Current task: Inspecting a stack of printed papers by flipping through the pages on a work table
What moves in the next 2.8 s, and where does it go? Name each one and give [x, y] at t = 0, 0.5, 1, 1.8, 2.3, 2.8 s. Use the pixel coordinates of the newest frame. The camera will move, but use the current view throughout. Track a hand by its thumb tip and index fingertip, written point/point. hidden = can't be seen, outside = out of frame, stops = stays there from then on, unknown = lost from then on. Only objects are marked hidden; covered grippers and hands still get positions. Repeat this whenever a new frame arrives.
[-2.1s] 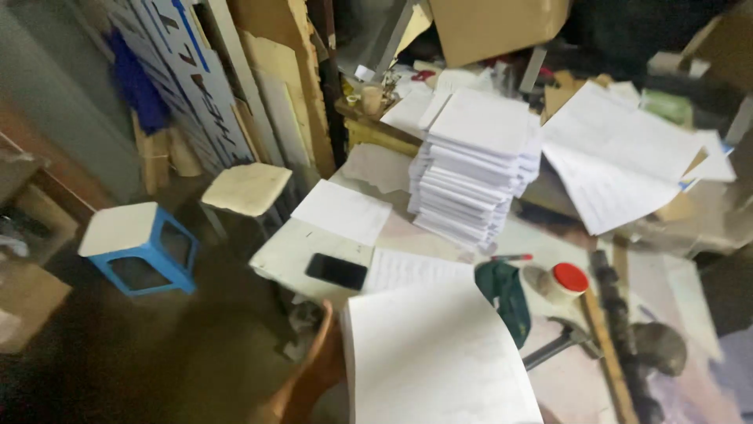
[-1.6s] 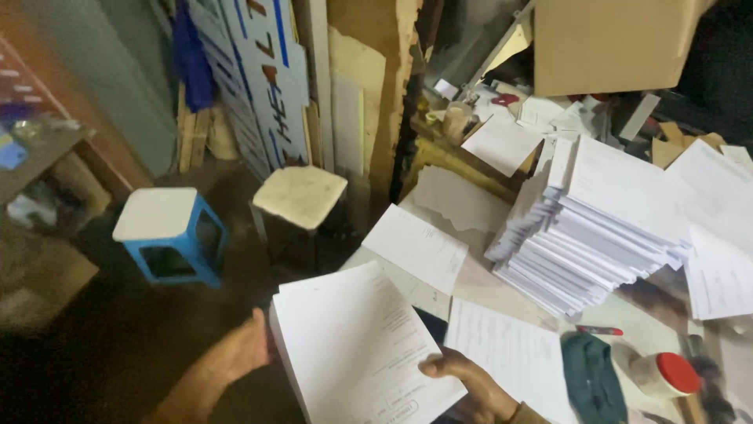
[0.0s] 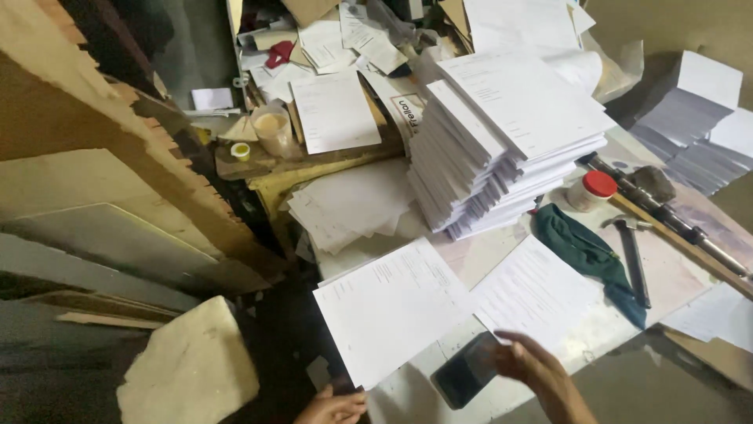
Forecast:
stack of printed forms: [394, 311] [382, 313] [386, 302] [382, 291] [384, 295] [385, 299]
left hand: [357, 403]/[327, 386] [319, 271]/[321, 260] [351, 282]/[355, 273] [356, 259]/[345, 260] unknown

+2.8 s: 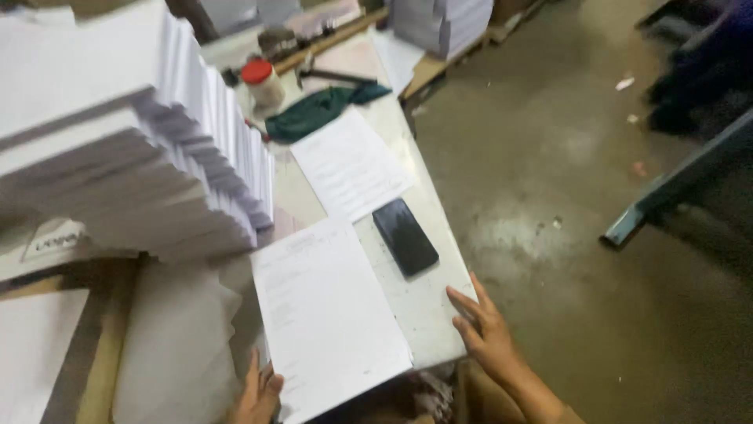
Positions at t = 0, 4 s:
stack of printed forms: [329, 316] [298, 294]
left hand: [281, 371]/[254, 345] outside/[240, 393]
right hand: [459, 317]/[451, 291] [230, 389]/[254, 317]

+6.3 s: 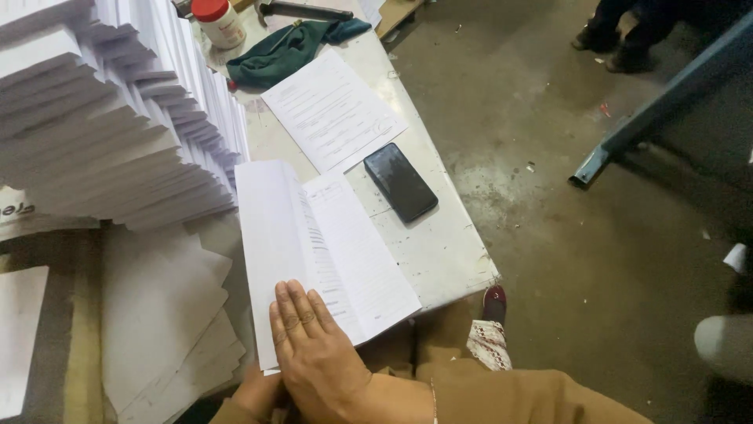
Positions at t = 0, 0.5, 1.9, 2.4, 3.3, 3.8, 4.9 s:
stack of printed forms: [320, 266] [323, 267] [328, 271] [330, 265] [336, 265] [337, 264] [317, 284]
left hand: [275, 337]/[277, 327] [285, 272]/[292, 261] [285, 278]/[291, 265] [286, 284]/[294, 273] [294, 291]/[297, 284] [294, 295]/[304, 279] [257, 328]/[250, 300]
right hand: [280, 347]/[269, 305] [289, 350]/[277, 314] [413, 402]/[396, 419] [408, 401]/[395, 415] [408, 403]/[394, 419] [407, 402]/[393, 416] [373, 265]/[367, 258]

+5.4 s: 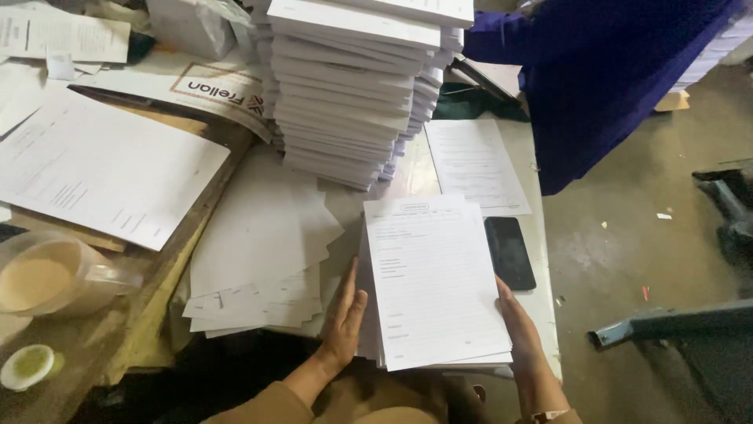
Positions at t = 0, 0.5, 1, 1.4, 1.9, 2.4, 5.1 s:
stack of printed forms: [435, 283] [407, 280] [411, 278] [416, 279] [414, 280] [417, 271] [419, 266]
left hand: [361, 293]/[352, 260] [349, 287]/[374, 285] [366, 245]/[358, 220] [369, 250]/[352, 220] [380, 223]/[385, 190] [419, 203]/[420, 197] [403, 300]/[408, 276]
right hand: [503, 293]/[486, 274] [459, 304]/[455, 274] [452, 287]/[464, 251] [456, 294]/[465, 254] [427, 330]/[472, 260] [396, 331]/[398, 289] [474, 323]/[469, 282]

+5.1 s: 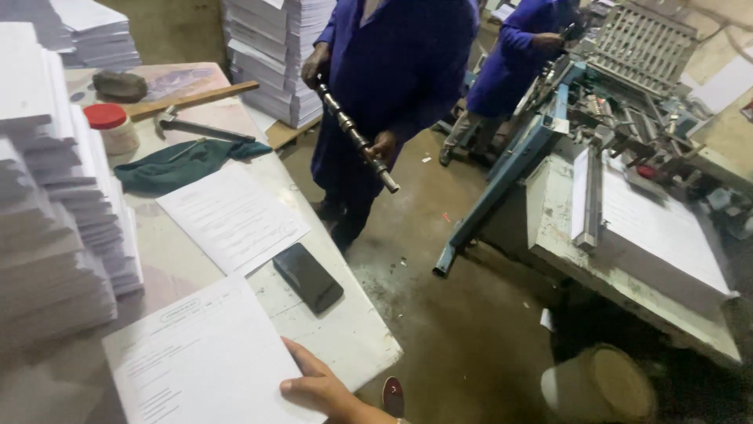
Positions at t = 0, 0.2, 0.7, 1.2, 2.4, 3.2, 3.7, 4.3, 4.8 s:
stack of printed forms: [212, 365] [227, 383] [221, 395] [229, 391] [228, 391] [236, 387] [232, 388] stops
left hand: [222, 409]/[218, 376] outside/[173, 397] outside outside outside outside outside outside outside
right hand: [284, 385]/[270, 343] [292, 376]/[291, 339] [320, 363]/[287, 356] [318, 363]/[298, 352] [318, 366]/[298, 352] [326, 364]/[303, 348] [323, 366]/[303, 349] stops

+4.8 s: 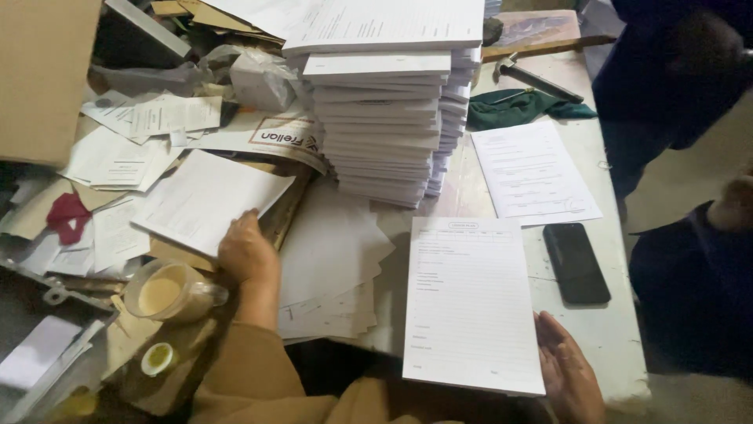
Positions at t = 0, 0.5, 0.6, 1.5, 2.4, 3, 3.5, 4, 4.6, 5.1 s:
thin stack of printed sheets: [212, 203] [248, 214] stops
left hand: [249, 220]/[256, 212] [268, 247]/[258, 218] [287, 244]/[266, 216] [383, 285]/[379, 255] [402, 303]/[402, 267] [406, 304]/[405, 269] [402, 305]/[401, 271] [410, 305]/[411, 270] [495, 301]/[501, 272] [508, 289]/[507, 289]
right hand: [560, 344]/[544, 318] [563, 348]/[545, 320] [562, 348]/[544, 320] [559, 348]/[542, 321] [556, 348]/[539, 322] [553, 347]/[539, 321] [553, 347]/[538, 321] [547, 347]/[538, 329] [532, 363]/[535, 357] [517, 371]/[543, 382]

